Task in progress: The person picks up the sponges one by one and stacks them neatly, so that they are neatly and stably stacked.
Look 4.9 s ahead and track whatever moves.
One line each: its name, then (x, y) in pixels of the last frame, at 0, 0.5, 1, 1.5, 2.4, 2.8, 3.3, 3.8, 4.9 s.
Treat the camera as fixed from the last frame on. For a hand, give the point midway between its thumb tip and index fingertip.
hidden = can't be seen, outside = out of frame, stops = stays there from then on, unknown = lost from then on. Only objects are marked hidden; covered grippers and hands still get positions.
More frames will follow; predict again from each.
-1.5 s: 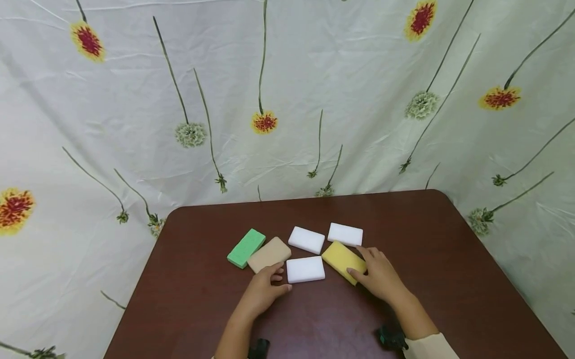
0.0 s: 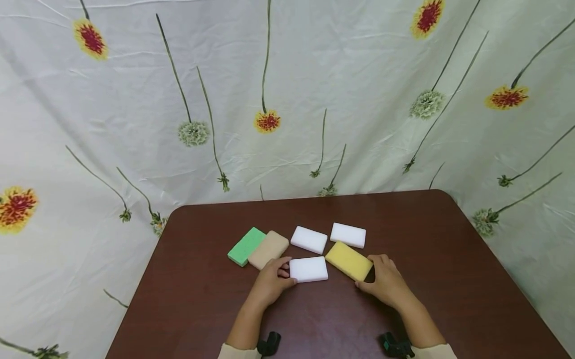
yellow sponge: (349, 261) (349, 258) (334, 260) (324, 264) (312, 267) stops
right hand: (351, 270) (351, 266) (337, 265) (327, 265) (316, 265) (315, 265) (314, 264) (314, 262) (338, 238)

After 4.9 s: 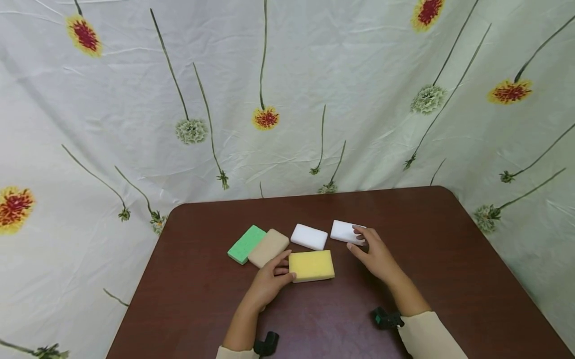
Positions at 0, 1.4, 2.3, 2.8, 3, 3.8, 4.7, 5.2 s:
white sponge: (348, 232) (348, 232) (348, 232) (348, 233) (348, 233) (350, 232) (345, 236) (336, 245)
right hand: (338, 236) (350, 231) (350, 232) (349, 234) (349, 234) (350, 234) (347, 238) (339, 246)

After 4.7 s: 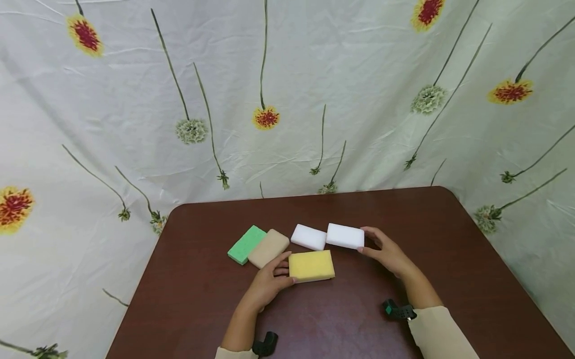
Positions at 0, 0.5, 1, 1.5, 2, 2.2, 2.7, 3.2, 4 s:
white sponge: (345, 236) (336, 245) (325, 253) (317, 260) (312, 261) stops
right hand: (348, 238) (339, 247) (328, 254) (319, 259) (315, 259) stops

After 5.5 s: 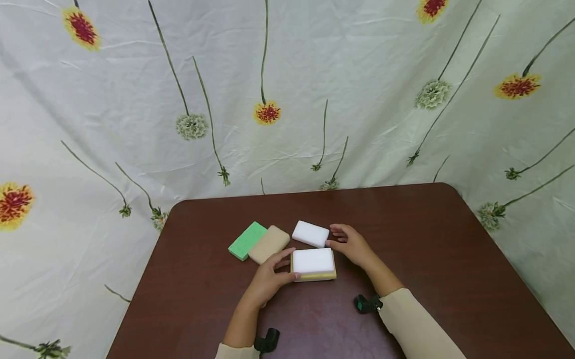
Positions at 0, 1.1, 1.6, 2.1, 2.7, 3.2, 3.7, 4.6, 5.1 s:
white sponge: (311, 234) (310, 234) (310, 236) (311, 235) (315, 232) (318, 231) (319, 232) (314, 249) (315, 253)
right hand: (316, 234) (310, 235) (312, 235) (313, 233) (317, 231) (320, 232) (322, 233) (318, 248) (317, 252)

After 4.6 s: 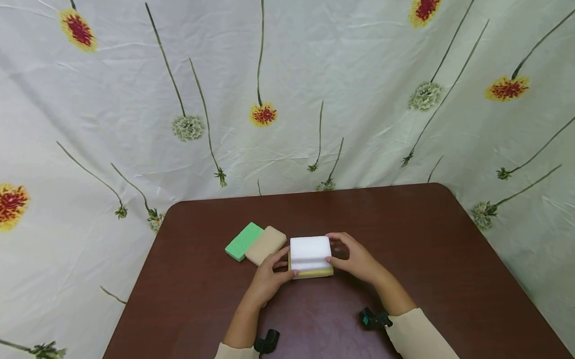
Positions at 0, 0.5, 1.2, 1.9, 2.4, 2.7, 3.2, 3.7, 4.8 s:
left hand: (283, 257) (283, 256) (283, 256) (283, 256) (283, 256) (283, 256) (282, 258) (279, 257) (242, 254)

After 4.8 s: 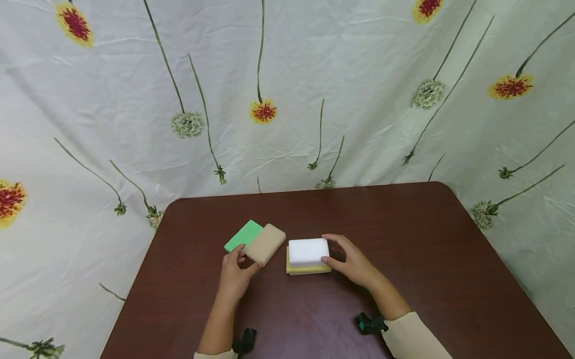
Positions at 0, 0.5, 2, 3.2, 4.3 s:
beige sponge: (265, 244) (265, 245) (265, 245) (266, 240) (283, 229)
left hand: (241, 252) (241, 250) (244, 253) (241, 247) (254, 233)

